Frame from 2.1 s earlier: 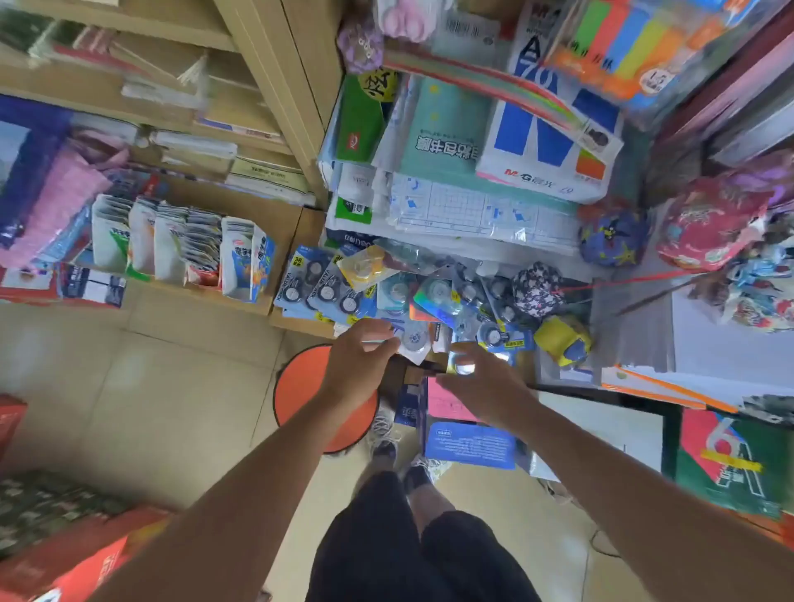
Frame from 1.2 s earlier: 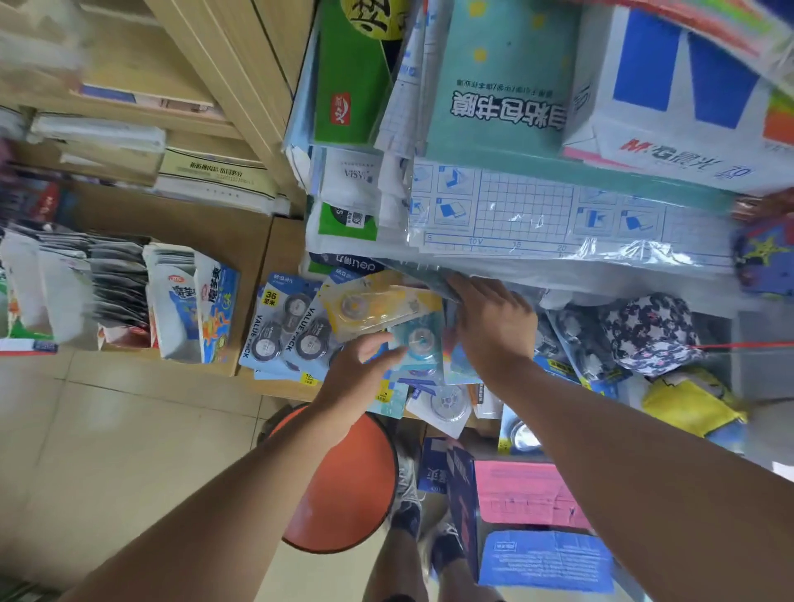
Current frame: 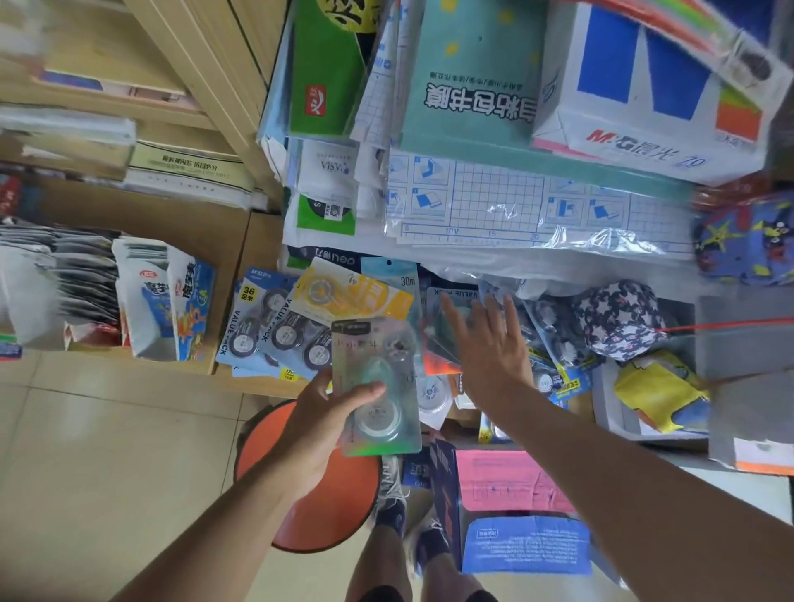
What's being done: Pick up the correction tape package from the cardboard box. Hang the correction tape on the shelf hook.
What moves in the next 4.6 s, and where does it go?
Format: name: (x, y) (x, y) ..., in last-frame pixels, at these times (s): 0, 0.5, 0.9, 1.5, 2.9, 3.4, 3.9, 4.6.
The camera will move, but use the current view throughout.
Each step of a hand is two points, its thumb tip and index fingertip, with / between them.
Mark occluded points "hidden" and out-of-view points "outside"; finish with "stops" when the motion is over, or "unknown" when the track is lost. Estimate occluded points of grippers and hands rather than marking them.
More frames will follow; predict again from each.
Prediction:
green correction tape pack: (377, 385) (350, 363) (379, 351) (397, 407) (412, 398) hidden hidden hidden
green holographic correction tape pack: (444, 335) (440, 332) (411, 439) (438, 410) hidden hidden hidden hidden
blue value pack of correction tape: (507, 324) (507, 324) (507, 324) (507, 324) (622, 414) hidden hidden hidden
blue value pack of correction tape: (558, 338) (558, 338) (558, 338) (558, 338) outside hidden hidden hidden
left hand: (387, 391)/(374, 373) (365, 360)/(338, 348) (395, 379)/(381, 369) (445, 419)/(439, 379) (494, 486)/(479, 425) unknown
right hand: (469, 353)/(449, 285) (449, 375)/(436, 304) (438, 420)/(404, 396) (467, 422)/(447, 366) outside unknown

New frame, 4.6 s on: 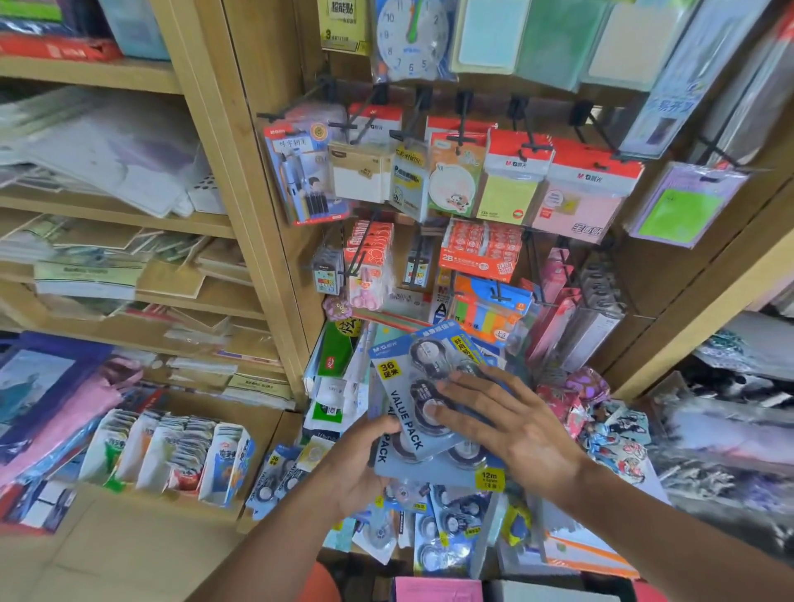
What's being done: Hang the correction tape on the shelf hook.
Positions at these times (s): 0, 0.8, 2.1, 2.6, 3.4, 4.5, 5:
green correction tape pack: hidden (381, 424) (184, 224) (137, 118) outside outside outside
blue value pack of correction tape: (428, 387) (457, 416) (311, 45) outside outside outside outside
blue value pack of correction tape: (434, 453) (436, 467) (264, 230) (236, 124) outside outside outside
left hand: (410, 427)/(420, 412) (409, 460)/(413, 454) (243, 252)/(242, 233) unknown
right hand: (486, 419)/(435, 395) (510, 449)/(478, 408) (326, 81)/(337, 68) outside outside outside outside

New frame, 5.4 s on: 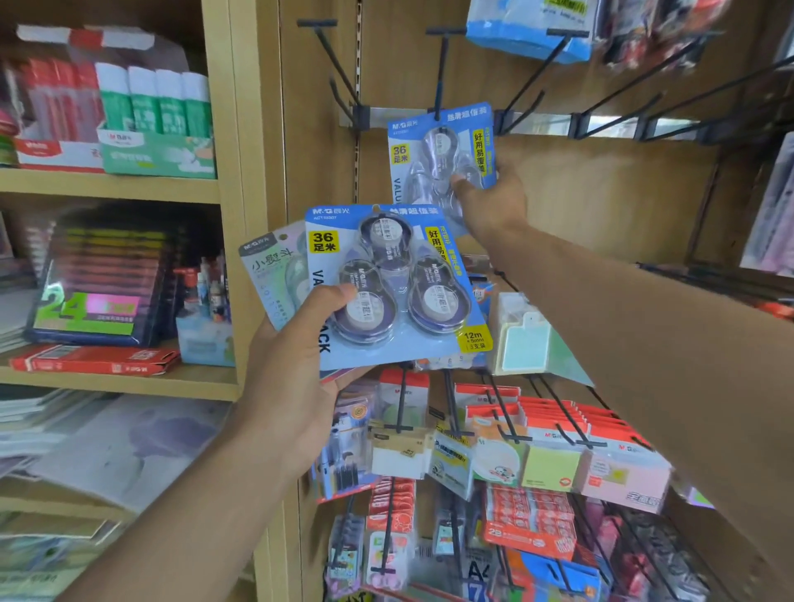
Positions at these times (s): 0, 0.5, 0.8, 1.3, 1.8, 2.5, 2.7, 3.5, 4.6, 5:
green correction tape pack: (278, 292) (299, 302) (326, 281) (355, 303) (348, 294) (359, 282) (360, 274) (370, 260) (351, 127) (354, 132)
blue value pack of correction tape: (389, 300) (404, 308) (436, 281) (455, 161) (453, 158) (447, 168) (445, 171) stops
pink correction tape packs: hidden hidden hidden (424, 360) (420, 342) (417, 343) (397, 325) (308, 244) (292, 223) (302, 244)
right hand: (457, 174)/(475, 160) (444, 209)/(463, 185) (458, 258)/(468, 236) (478, 165)/(499, 118) (469, 158)/(489, 119) (460, 163)/(474, 135) (453, 166)/(471, 144) (382, 259)/(408, 253) (360, 124)/(380, 108) (363, 147)/(374, 135)

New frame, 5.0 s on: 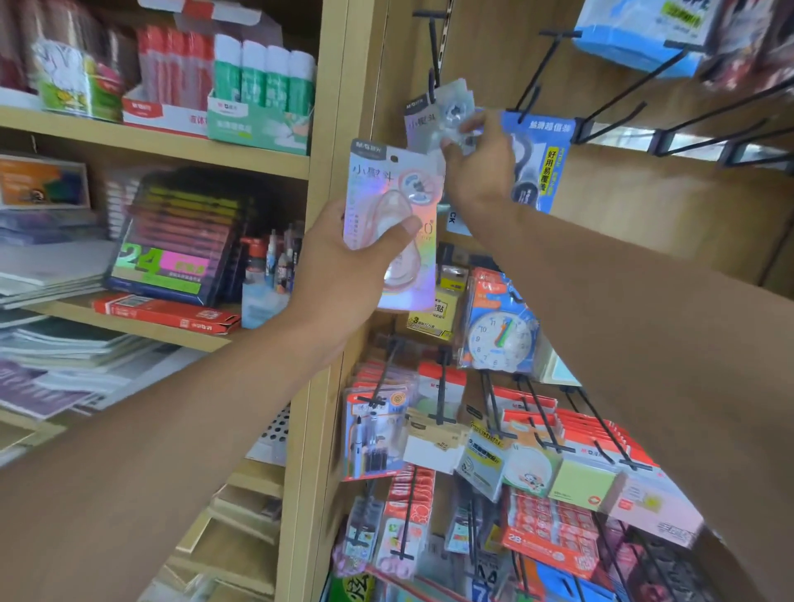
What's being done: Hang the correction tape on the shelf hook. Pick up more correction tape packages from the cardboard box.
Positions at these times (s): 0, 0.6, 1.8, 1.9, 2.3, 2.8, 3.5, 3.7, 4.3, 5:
pink correction tape packs: (393, 226) (398, 233) (430, 124) (428, 126) (429, 133) (432, 133) (429, 136) (430, 148) (430, 155) hidden
left hand: (411, 220)/(392, 204) (417, 227)/(397, 218) (428, 161)/(404, 117) (427, 164)/(406, 120) (425, 169)/(405, 123) (436, 173)/(401, 128) (427, 148)/(424, 130) (431, 170)/(413, 142) (424, 220)/(422, 195) outside
right hand: (448, 140)/(460, 129) (433, 197)/(427, 190) (461, 151)/(463, 117) (458, 153)/(462, 119) (468, 164)/(471, 127) (466, 159)/(465, 115) (464, 157)/(460, 120) (459, 181)/(454, 142) (435, 208)/(444, 193) outside

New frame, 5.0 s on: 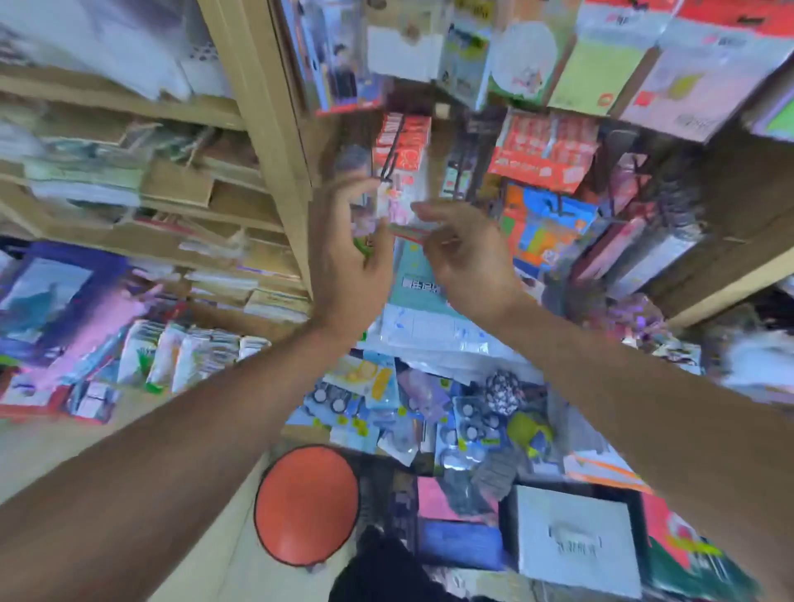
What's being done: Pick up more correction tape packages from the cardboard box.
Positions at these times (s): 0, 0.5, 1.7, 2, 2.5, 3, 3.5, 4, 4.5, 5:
green holographic correction tape pack: (462, 493) (462, 493) (490, 472) (453, 468) (453, 441) (437, 458) (447, 457) (458, 458) (443, 450) (427, 478)
white-backed correction tape pack: (496, 472) hidden (454, 456) (429, 435) (419, 439) (414, 455) (412, 442) (426, 443) (416, 439) (396, 507)
left hand: (375, 221)/(372, 190) (455, 464)/(449, 434) (446, 450)/(446, 447) (425, 423)/(424, 435) (402, 430)/(405, 428) (412, 451)/(415, 452) (429, 462)/(425, 455) (437, 436)/(435, 440) (421, 435)/(427, 440) (431, 451)/(429, 464)
right hand: (437, 238)/(416, 213) (498, 457)/(493, 445) (492, 489)/(485, 492) (466, 477)/(463, 487) (456, 456)/(454, 439) (441, 478)/(430, 461) (424, 479)/(427, 461) (449, 454)/(475, 434) (437, 445)/(452, 431) (443, 486)/(428, 443)

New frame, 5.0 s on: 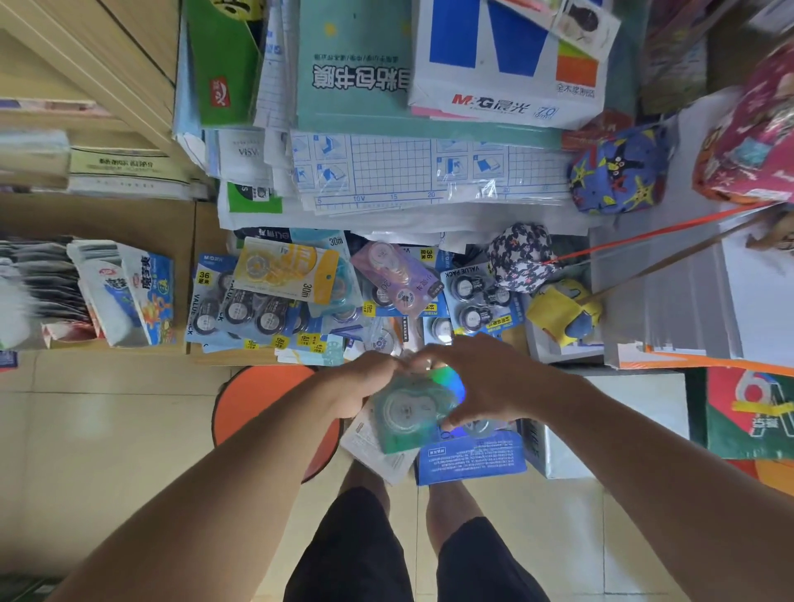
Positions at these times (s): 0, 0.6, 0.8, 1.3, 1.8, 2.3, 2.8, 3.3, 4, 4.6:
green holographic correction tape pack: (414, 407) (415, 371) (404, 369) (333, 329) (323, 311) (364, 379) hidden hidden hidden hidden
white-backed correction tape pack: (376, 447) (383, 326) (386, 313) (318, 285) hidden hidden hidden hidden hidden hidden
pink holographic correction tape pack: (397, 276) (397, 276) (397, 276) (394, 274) (400, 328) (354, 335) (324, 322) (344, 322) (366, 344) (295, 372)
blue value pack of correction tape: hidden hidden hidden (359, 252) (359, 252) (359, 252) (370, 279) (454, 300) (471, 294) (404, 446)
blue value pack of correction tape: (481, 300) (481, 300) (481, 300) (481, 300) (481, 300) (481, 300) (481, 300) (481, 300) (502, 312) (395, 450)
left hand: (416, 365)/(416, 383) (417, 361)/(417, 341) (424, 345)/(419, 336) (352, 316)/(331, 313) (338, 298)/(328, 297) (374, 329)/(363, 316) (344, 312)/(329, 305) (366, 307)/(347, 302) (391, 337)/(372, 327) (320, 359)/(293, 358)
right hand: (441, 429)/(410, 364) (425, 341)/(420, 340) (414, 340)/(410, 343) (391, 300)/(394, 307) (442, 305)/(429, 301) (405, 292)/(406, 304) (406, 322)/(402, 325) (489, 328)/(485, 332) (485, 319)/(480, 317) (447, 410)/(440, 408)

